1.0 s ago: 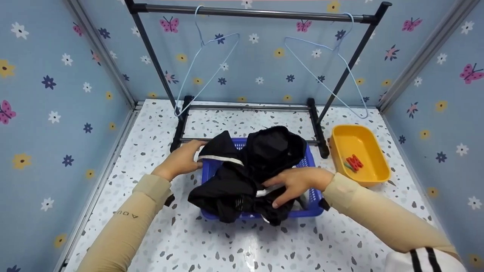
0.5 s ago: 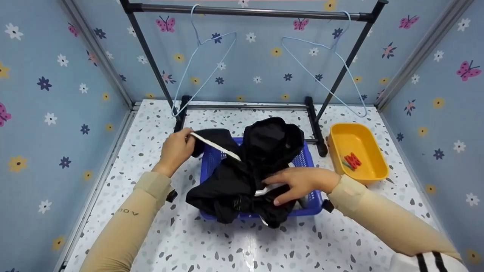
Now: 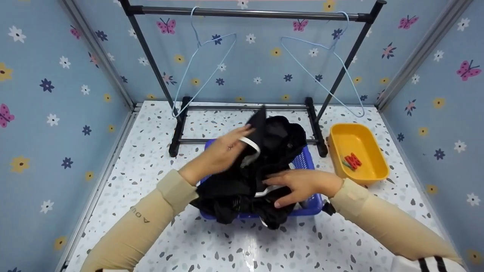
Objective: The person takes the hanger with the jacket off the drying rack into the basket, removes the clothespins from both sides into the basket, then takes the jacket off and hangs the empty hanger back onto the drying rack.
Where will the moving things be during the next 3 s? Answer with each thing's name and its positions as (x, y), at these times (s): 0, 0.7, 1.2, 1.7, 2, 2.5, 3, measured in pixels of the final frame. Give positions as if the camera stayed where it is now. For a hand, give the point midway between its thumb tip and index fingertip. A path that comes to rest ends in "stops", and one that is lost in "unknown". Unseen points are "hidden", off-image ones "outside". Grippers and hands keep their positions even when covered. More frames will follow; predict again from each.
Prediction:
black jacket with white trim: (253, 172) (257, 179) (252, 184) (251, 184) (252, 183) stops
left hand: (242, 133) (263, 174) (239, 187) (234, 187) (237, 186) stops
right hand: (265, 189) (270, 142) (263, 178) (264, 185) stops

